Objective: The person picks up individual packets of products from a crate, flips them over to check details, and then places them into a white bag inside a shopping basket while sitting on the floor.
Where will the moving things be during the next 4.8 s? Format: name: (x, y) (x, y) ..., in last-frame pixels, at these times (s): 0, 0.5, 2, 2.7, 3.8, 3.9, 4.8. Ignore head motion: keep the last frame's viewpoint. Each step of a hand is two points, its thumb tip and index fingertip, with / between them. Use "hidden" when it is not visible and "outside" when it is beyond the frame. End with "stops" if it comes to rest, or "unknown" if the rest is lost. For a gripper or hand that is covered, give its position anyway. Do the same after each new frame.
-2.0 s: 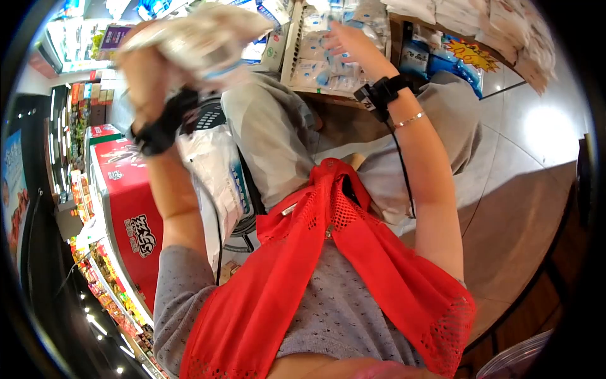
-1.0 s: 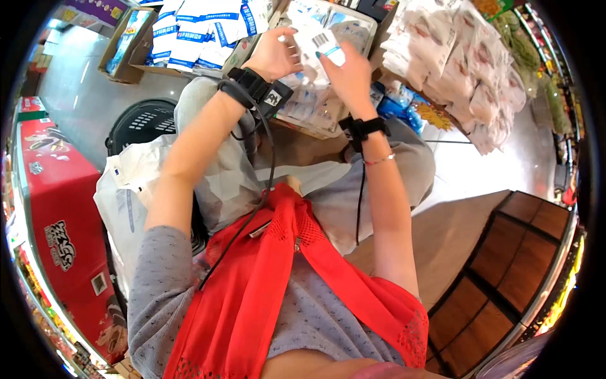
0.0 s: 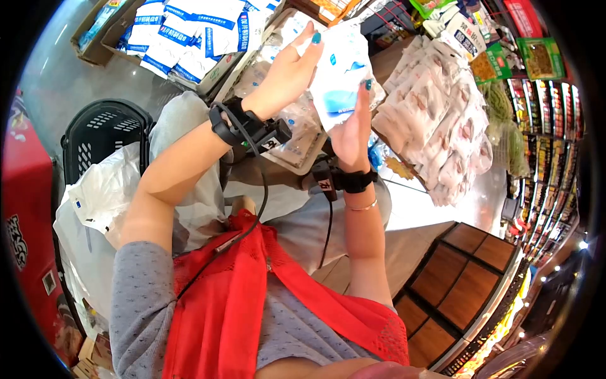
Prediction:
white and blue salt packet: (339, 76) (361, 81) (345, 133) (336, 117) (336, 110) (340, 114) (332, 111)
left hand: (320, 45)/(325, 46) (328, 50)/(328, 59) (336, 90)/(330, 79) (344, 98)/(323, 64) (322, 54)/(314, 62) (332, 62)/(310, 70) (296, 78)/(304, 82)
right hand: (368, 86)/(345, 68) (401, 88)/(382, 82) (378, 109)/(372, 124) (367, 94)/(346, 88) (373, 90)/(359, 97) (378, 94)/(364, 104) (337, 112)/(322, 109)

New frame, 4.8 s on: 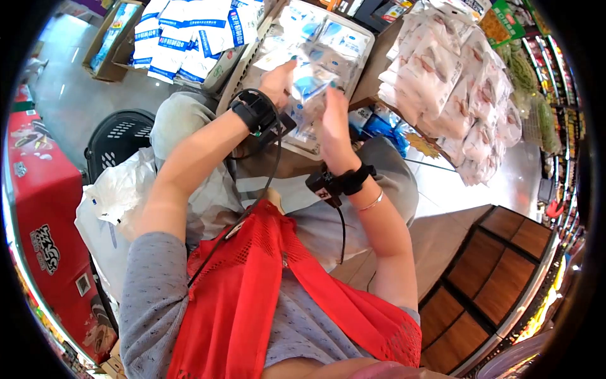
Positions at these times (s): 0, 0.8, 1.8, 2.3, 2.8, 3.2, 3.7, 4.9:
white and blue salt packet: (311, 81) (294, 50) (304, 37) (315, 38) (315, 38) hidden hidden hidden
white and blue salt packet: hidden hidden hidden (328, 74) (328, 73) (330, 41) (316, 65) (355, 66)
left hand: (293, 61)/(304, 65) (279, 57)/(272, 54) (300, 58)/(306, 35) (332, 65)/(324, 56) (332, 77)/(325, 65) (336, 2)/(338, 6) (308, 23)/(311, 32) (319, 41)/(343, 42)
right hand: (332, 86)/(319, 86) (346, 85)/(324, 96) (329, 111)/(321, 123) (320, 105)/(313, 118) (334, 94)/(325, 105) (361, 73)/(350, 75) (352, 61)/(344, 60) (407, 67)/(387, 61)

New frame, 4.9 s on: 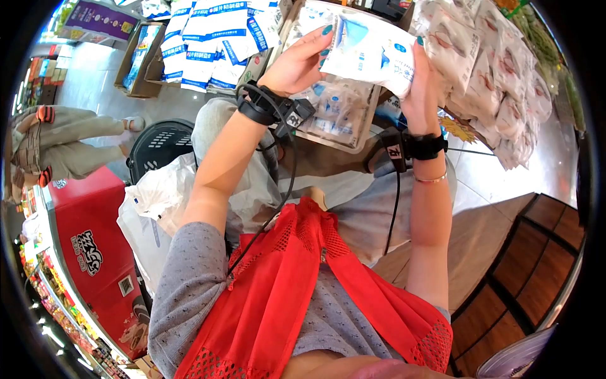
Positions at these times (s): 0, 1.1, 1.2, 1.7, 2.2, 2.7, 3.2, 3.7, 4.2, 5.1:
white and blue salt packet: (369, 52) (371, 82) (372, 81) (341, 60) (353, 52) (325, 60) (347, 53) (339, 67) (328, 64) (335, 51)
left hand: (327, 33)/(350, 30) (369, 90)/(366, 62) (370, 86)/(364, 62) (317, 31)/(329, 45) (315, 24)/(324, 29) (306, 18)/(332, 21) (288, 26)/(304, 25) (339, 59)/(347, 66) (325, 76)/(313, 68) (328, 52)/(323, 50)
right hand: (420, 45)/(401, 42) (374, 59)/(381, 70) (383, 53)/(385, 66) (356, 53)/(346, 58) (360, 56)/(362, 48) (343, 67)/(342, 65) (364, 59)/(361, 64) (356, 81)/(363, 91) (355, 101)/(367, 107) (355, 108)/(361, 112)

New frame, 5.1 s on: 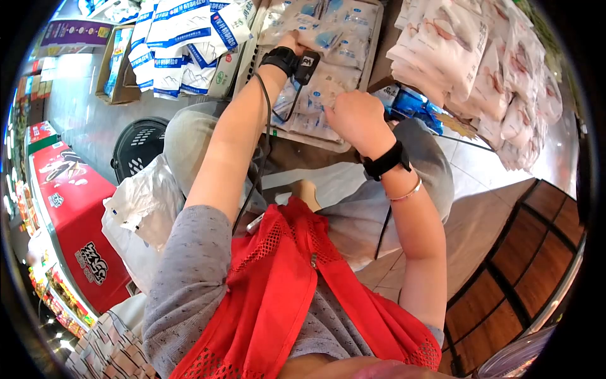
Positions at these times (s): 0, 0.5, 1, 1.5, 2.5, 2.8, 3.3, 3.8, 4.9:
white and blue salt packet: (315, 38) (307, 11) (304, 17) (304, 17) hidden hidden hidden hidden hidden
white and blue salt packet: hidden hidden (326, 84) (319, 92) (303, 30) (291, 33) stops
white and blue salt packet: hidden hidden hidden hidden (288, 94) (284, 102) (299, 76) (273, 88) (282, 113)
left hand: (308, 39)/(303, 36) (290, 10)/(296, 11) (324, 89)/(318, 65) (319, 103)/(320, 81) (308, 33)/(294, 7) (292, 113)/(291, 82) (275, 54)/(296, 49) (266, 45)/(289, 26) (339, 137)/(343, 135)
right hand: (335, 110)/(342, 114) (336, 112)/(338, 115) (332, 114)/(336, 115) (319, 114)/(332, 113) (333, 125)/(332, 119) (330, 128)/(329, 123) (323, 92)/(340, 106) (334, 41)/(310, 52) (336, 47)/(324, 54)

